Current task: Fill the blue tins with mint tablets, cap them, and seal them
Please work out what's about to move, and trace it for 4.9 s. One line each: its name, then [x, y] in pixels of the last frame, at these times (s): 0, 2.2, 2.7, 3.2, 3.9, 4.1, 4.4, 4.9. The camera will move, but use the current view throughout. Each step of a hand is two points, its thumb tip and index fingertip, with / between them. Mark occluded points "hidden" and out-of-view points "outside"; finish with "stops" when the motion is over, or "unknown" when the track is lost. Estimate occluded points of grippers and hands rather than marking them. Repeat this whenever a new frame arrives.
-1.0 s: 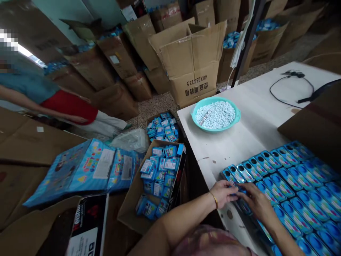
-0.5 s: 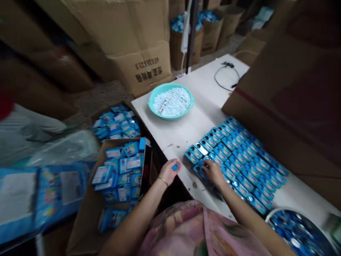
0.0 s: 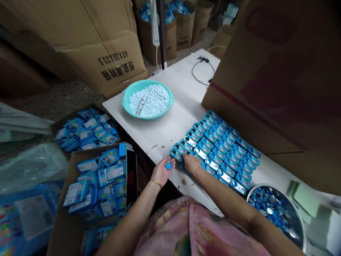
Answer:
handful of blue round caps: hidden hidden [202, 167] [189, 161] [162, 156] [165, 154] [173, 158] [167, 154]
left hand: [166, 158]/[169, 158] [211, 167]/[210, 166] [207, 157]/[211, 160] [194, 157]/[192, 156] [166, 149]/[167, 151] [170, 149]/[168, 154] [179, 153]/[178, 156] [168, 148]/[170, 146]

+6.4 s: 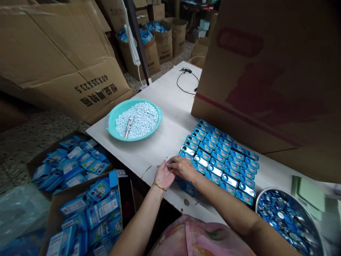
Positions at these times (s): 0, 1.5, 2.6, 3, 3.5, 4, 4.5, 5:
handful of blue round caps: hidden hidden hidden hidden hidden hidden [286, 211] [198, 158]
left hand: [168, 160]/[174, 158] [173, 161]/[172, 155] [164, 153]/[170, 153] [170, 152]/[172, 150] [169, 163]/[169, 160] [180, 163]/[179, 159] [201, 165]/[200, 163] [195, 148]/[200, 149]
right hand: [170, 171]/[167, 170] [176, 155]/[175, 152] [184, 142]/[184, 139] [189, 139]/[187, 139] [191, 138]/[192, 133] [259, 204]/[269, 208] [282, 203]/[279, 202] [200, 156]/[195, 152]

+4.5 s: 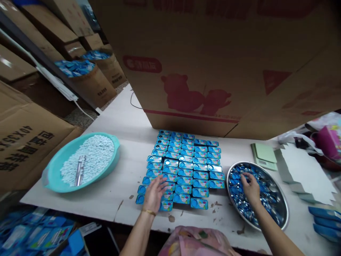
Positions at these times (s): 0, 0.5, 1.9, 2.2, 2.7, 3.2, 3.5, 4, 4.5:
handful of blue round caps: [246, 179] [159, 172] [139, 177] [140, 173] [143, 172] [142, 170] [148, 165] [142, 166] [141, 175]
left hand: [161, 178]/[163, 175] [156, 163]/[161, 162] [141, 169]/[140, 167] [141, 164]/[139, 164] [143, 160]/[146, 163] [142, 158]/[145, 158] [147, 155]/[147, 156] [143, 157]/[145, 155] [143, 162]/[144, 161]
right hand: [241, 174]/[241, 174] [159, 170]/[153, 168] [157, 147]/[156, 142] [154, 149]/[153, 145] [158, 142]/[156, 142] [157, 142]/[157, 138] [149, 156]/[148, 155] [158, 137]/[158, 134] unknown

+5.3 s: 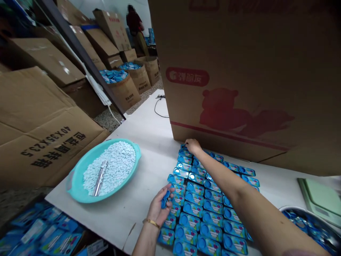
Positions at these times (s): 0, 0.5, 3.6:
handful of blue round caps: [166, 198] [161, 204] hidden
left hand: [168, 190]/[169, 185] [163, 194]/[165, 190] outside

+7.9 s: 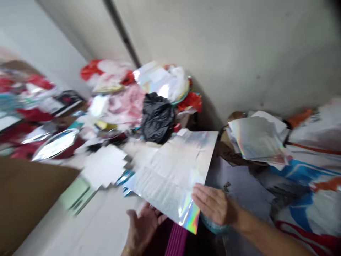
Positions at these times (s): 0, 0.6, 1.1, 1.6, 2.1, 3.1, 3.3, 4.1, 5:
stack of holographic sticker sheets: [175, 176] outside outside outside hidden hidden hidden hidden hidden
holographic sticker sheet: [175, 174] outside outside outside outside hidden outside outside outside
left hand: [130, 212]/[151, 196] outside outside [53, 247]/[54, 242] outside unknown

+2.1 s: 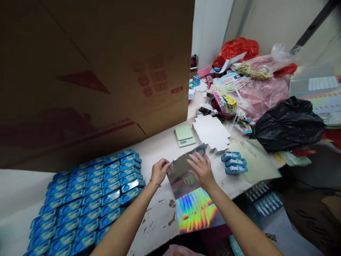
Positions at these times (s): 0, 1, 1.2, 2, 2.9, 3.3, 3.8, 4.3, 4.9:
holographic sticker sheet: [193, 188] [94, 228] [100, 220] [99, 208] [99, 208] [94, 208] [69, 210] [60, 208] [60, 208]
small holographic seal sticker: hidden hidden hidden [32, 196] [45, 178] stops
small holographic seal sticker: hidden hidden hidden hidden hidden hidden [41, 197] [29, 193] [27, 194]
left hand: [170, 163]/[169, 166] [7, 249]/[26, 242] [20, 235]/[35, 231] [18, 198]/[25, 194] [31, 188]/[36, 184] [53, 204]/[56, 204] [42, 203]/[50, 200] [23, 198]/[37, 195] [21, 197]/[25, 197]
right hand: [192, 171]/[188, 163] [28, 247]/[12, 247] [16, 242]/[18, 241] [36, 189]/[41, 191] [55, 175]/[57, 175] [56, 202]/[55, 203] [31, 194]/[34, 196] [26, 187]/[32, 188] [28, 187]/[38, 186]

